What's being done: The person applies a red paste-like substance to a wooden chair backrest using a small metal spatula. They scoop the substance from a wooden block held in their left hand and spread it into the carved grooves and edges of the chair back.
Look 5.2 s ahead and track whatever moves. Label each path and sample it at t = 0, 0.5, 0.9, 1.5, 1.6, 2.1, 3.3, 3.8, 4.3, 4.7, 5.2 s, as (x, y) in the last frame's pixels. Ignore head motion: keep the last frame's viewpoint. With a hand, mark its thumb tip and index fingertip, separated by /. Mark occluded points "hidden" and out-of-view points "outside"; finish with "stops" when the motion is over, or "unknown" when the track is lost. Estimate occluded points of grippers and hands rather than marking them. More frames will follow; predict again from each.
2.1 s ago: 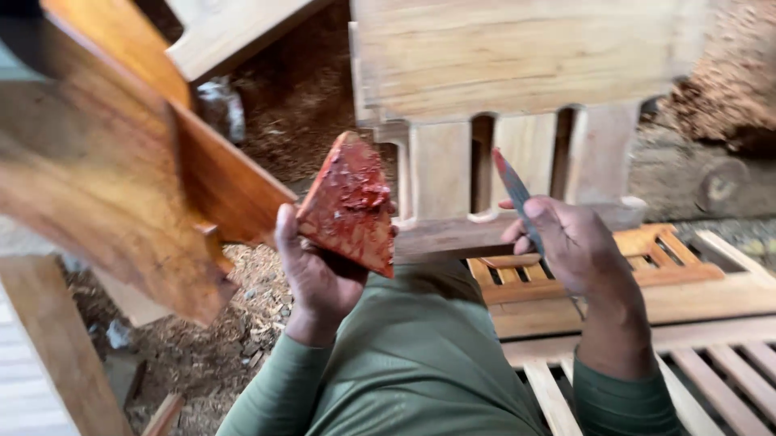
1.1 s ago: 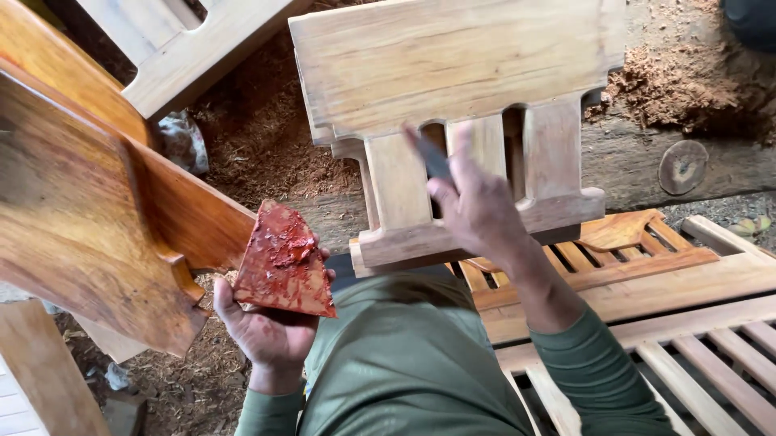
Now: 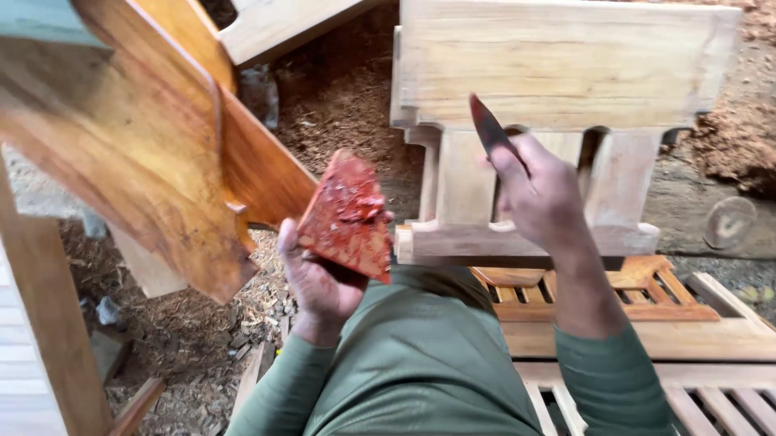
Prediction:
triangular wooden block with red paste: (348, 219) (394, 195) (409, 198) (409, 199) (409, 202) (391, 217) (399, 231) (397, 233) (401, 245) (397, 241) (394, 236)
small metal spatula knife: (495, 136) (469, 224) (453, 221) (456, 223) (453, 226) (509, 149) (506, 152) (492, 154) (528, 157) (487, 171) (597, 155)
left hand: (289, 220)/(339, 187) (339, 193)/(384, 165) (365, 197)/(408, 163) (368, 201)/(410, 167) (368, 202)/(412, 168) (351, 213)/(386, 186) (357, 230)/(391, 207) (358, 231)/(395, 205) (365, 237)/(406, 207) (362, 230)/(399, 197) (352, 236)/(394, 204)
right hand: (485, 157)/(480, 160) (472, 232)/(508, 249) (456, 233)/(476, 238) (458, 237)/(477, 242) (456, 239)/(470, 238) (529, 176)/(520, 147) (514, 175)/(504, 157) (496, 172)/(487, 174) (531, 174)/(526, 195) (502, 186)/(494, 194) (610, 183)/(610, 151)

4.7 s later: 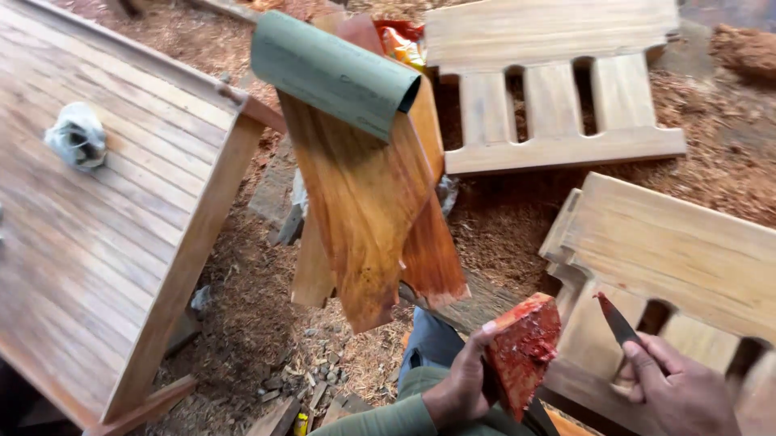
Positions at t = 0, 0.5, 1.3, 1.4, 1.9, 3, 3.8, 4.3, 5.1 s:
small metal spatula knife: (622, 329) (758, 365) (724, 347) (721, 348) (734, 366) (700, 349) (727, 357) outside outside
left hand: (500, 327)/(535, 315) (492, 327)/(528, 319) (488, 323)/(516, 320) (489, 323)/(517, 321) (488, 325)/(516, 321) (495, 321)/(522, 321) (492, 322)/(520, 320) (495, 330)/(530, 322) (494, 328)/(531, 324)
right hand: (635, 350)/(623, 355) (771, 400)/(774, 367) (733, 383)/(730, 352) (730, 384)/(724, 353) (751, 396)/(747, 374) (706, 363)/(700, 375) (722, 368)/(712, 376) outside outside

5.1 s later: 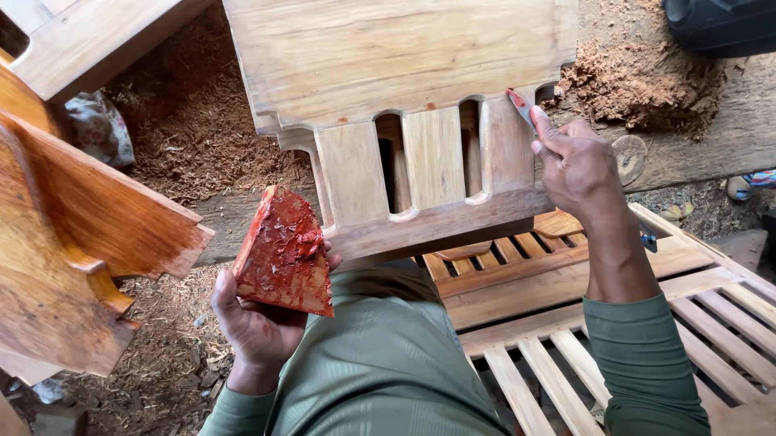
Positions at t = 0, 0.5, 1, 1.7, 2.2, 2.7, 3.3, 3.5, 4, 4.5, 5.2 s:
small metal spatula knife: (526, 113) (523, 122) (528, 133) (526, 125) (521, 121) (524, 121) (486, 130) (468, 130) (461, 122) (462, 124) (457, 127)
right hand: (539, 147)/(530, 114) (540, 159)/(530, 129) (529, 145)/(520, 151) (526, 139)/(518, 139) (522, 136)/(520, 133) (526, 133)/(519, 136) (500, 155)/(494, 125) (484, 152)/(472, 128) (479, 143)/(466, 122) (483, 135)/(471, 127) (471, 143)/(470, 138)

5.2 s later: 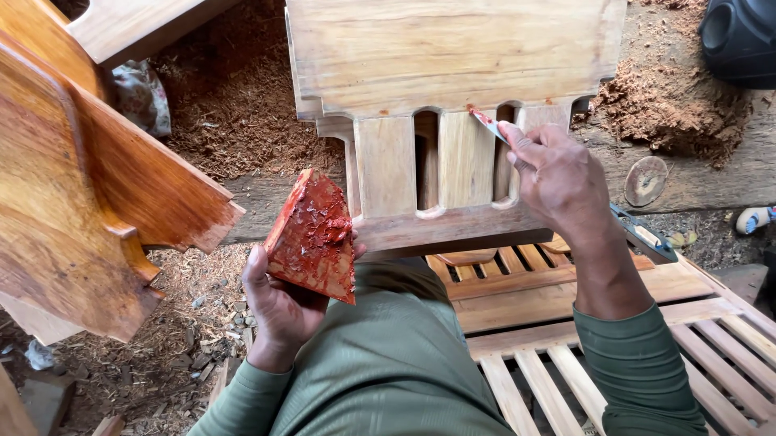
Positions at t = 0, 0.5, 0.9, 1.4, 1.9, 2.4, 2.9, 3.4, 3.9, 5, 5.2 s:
small metal spatula knife: (495, 128) (486, 126) (484, 123) (475, 123) (482, 122) (486, 134) (496, 121) (503, 120) (494, 122) (501, 119) (503, 122)
right hand: (508, 146)/(506, 141) (508, 147)/(494, 124) (504, 148)/(489, 128) (498, 142)/(485, 125) (506, 144)/(492, 128) (517, 150)/(493, 125) (542, 144)/(501, 122) (537, 138)/(510, 122) (522, 142)/(503, 123) (525, 146)/(512, 133) (530, 146)/(516, 134)

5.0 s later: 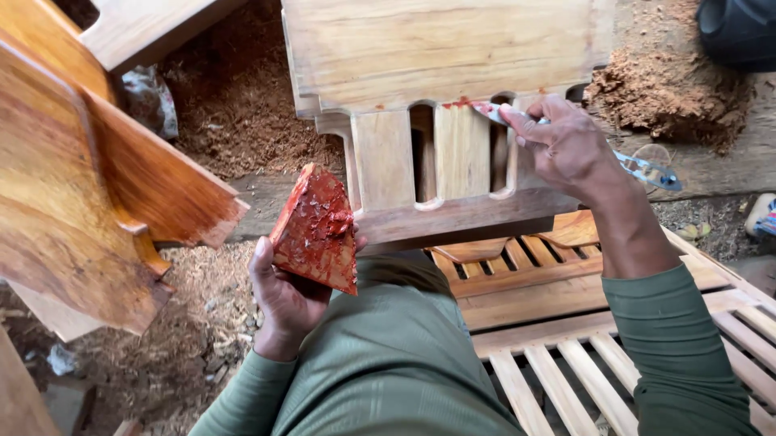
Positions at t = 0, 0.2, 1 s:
small metal spatula knife: (496, 114) (498, 117) (507, 134)

